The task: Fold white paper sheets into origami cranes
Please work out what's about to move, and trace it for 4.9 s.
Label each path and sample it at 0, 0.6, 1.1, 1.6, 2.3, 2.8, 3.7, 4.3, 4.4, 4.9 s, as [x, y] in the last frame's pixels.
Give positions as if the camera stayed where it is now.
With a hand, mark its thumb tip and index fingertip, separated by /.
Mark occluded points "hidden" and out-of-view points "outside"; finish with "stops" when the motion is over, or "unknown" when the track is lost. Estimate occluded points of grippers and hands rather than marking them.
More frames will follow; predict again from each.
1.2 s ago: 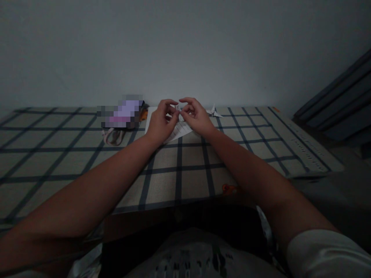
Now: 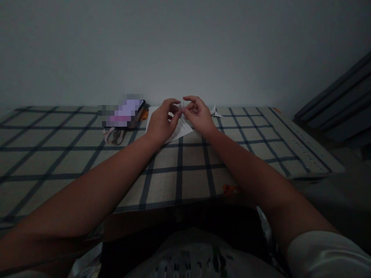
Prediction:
left hand: [179, 114]/[179, 103] [177, 112]/[174, 101] [180, 116]/[180, 110] [181, 115]/[181, 110] [178, 113]/[179, 104] [176, 106]/[169, 100] [177, 110]/[168, 102] [175, 105]/[172, 112] [176, 104]/[173, 111] [176, 103]/[176, 108]
right hand: [181, 108]/[182, 99] [181, 105]/[183, 106] [178, 112]/[182, 112] [180, 110]/[184, 106] [180, 111]/[181, 109] [184, 105]/[189, 92] [181, 107]/[185, 105] [183, 104]/[187, 108] [184, 102]/[188, 109] [187, 101]/[189, 107]

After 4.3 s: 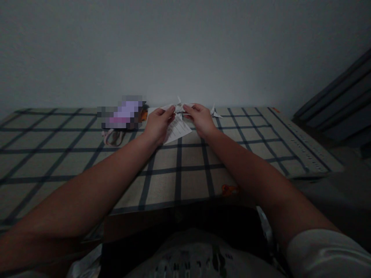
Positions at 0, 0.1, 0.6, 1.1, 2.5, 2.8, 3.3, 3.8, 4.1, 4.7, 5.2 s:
white origami crane: [179, 108] [179, 107] [181, 107] [180, 105] [182, 96] [182, 102] [182, 113] [186, 113] [188, 113] [223, 124] [223, 121]
right hand: [182, 104]/[186, 109] [183, 103]/[187, 109] [186, 101]/[188, 108] [184, 99]/[185, 106] [198, 99]/[194, 103] [194, 94]/[190, 102] [184, 106]/[186, 111] [196, 94]/[191, 102] [200, 104]/[199, 104] [235, 122]/[234, 119] [236, 120]/[231, 118]

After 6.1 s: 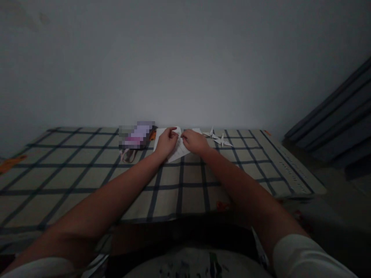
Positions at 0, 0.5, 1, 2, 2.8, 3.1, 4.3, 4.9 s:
printed white paper sheet: [178, 145] [173, 140] [172, 134] [178, 132] [180, 132] [179, 131] [181, 130] [172, 130]
left hand: [177, 137]/[177, 130] [172, 135]/[173, 130] [169, 134]/[169, 132] [173, 147]/[180, 141] [175, 138]/[173, 141] [174, 136]/[173, 143] [179, 142]/[180, 135] [171, 132]/[174, 127]
right hand: [184, 139]/[182, 138] [173, 163]/[171, 149] [183, 140]/[181, 139] [189, 134]/[187, 130] [190, 133]/[188, 125] [190, 133]/[189, 124] [190, 131]/[188, 126] [180, 140]/[180, 141]

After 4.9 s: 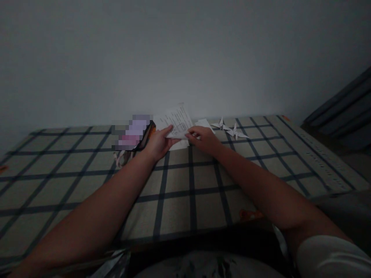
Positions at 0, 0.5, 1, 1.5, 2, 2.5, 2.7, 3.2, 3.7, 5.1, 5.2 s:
left hand: [173, 126]/[177, 119] [183, 134]/[181, 126] [182, 134]/[180, 127] [178, 129]/[179, 127] [176, 128]/[177, 127] [176, 127]/[178, 127] [176, 128]/[177, 126] [172, 124]/[175, 127] [163, 120]/[171, 122] [183, 134]/[180, 135] [183, 135]/[181, 135]
right hand: [186, 136]/[186, 136] [190, 130]/[191, 129] [190, 131]/[191, 132] stops

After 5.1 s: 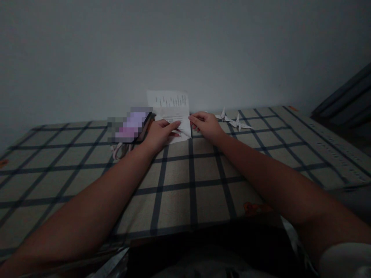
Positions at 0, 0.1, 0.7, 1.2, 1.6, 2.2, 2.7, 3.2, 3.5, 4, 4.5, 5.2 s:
printed white paper sheet: [173, 111] [172, 110] [169, 109] [171, 108] [169, 108] [168, 108] [164, 106] [165, 107] [168, 109] stops
left hand: [181, 122]/[179, 124] [181, 123]/[179, 124] [178, 119]/[175, 122] [181, 121]/[178, 129] [179, 120]/[176, 128] [183, 125]/[180, 130] [180, 123]/[178, 128] [180, 124]/[178, 129] [183, 127]/[181, 131] stops
right hand: [188, 117]/[189, 121] [188, 116]/[189, 121] [185, 124]/[186, 127] [186, 122]/[187, 127] [185, 122]/[186, 128] [186, 123]/[187, 129] [185, 124]/[185, 128] [185, 126]/[185, 130] stops

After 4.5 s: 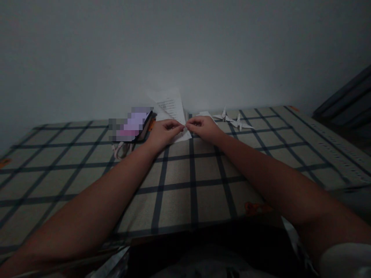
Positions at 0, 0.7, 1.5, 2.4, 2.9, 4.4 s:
printed white paper sheet: [169, 107] [169, 107] [175, 109] [174, 111] [176, 111] [169, 105]
right hand: [186, 126]/[186, 129] [185, 128]/[185, 130] [185, 129]/[186, 131] [185, 121]/[188, 126] [186, 118]/[189, 122] [184, 124]/[190, 130]

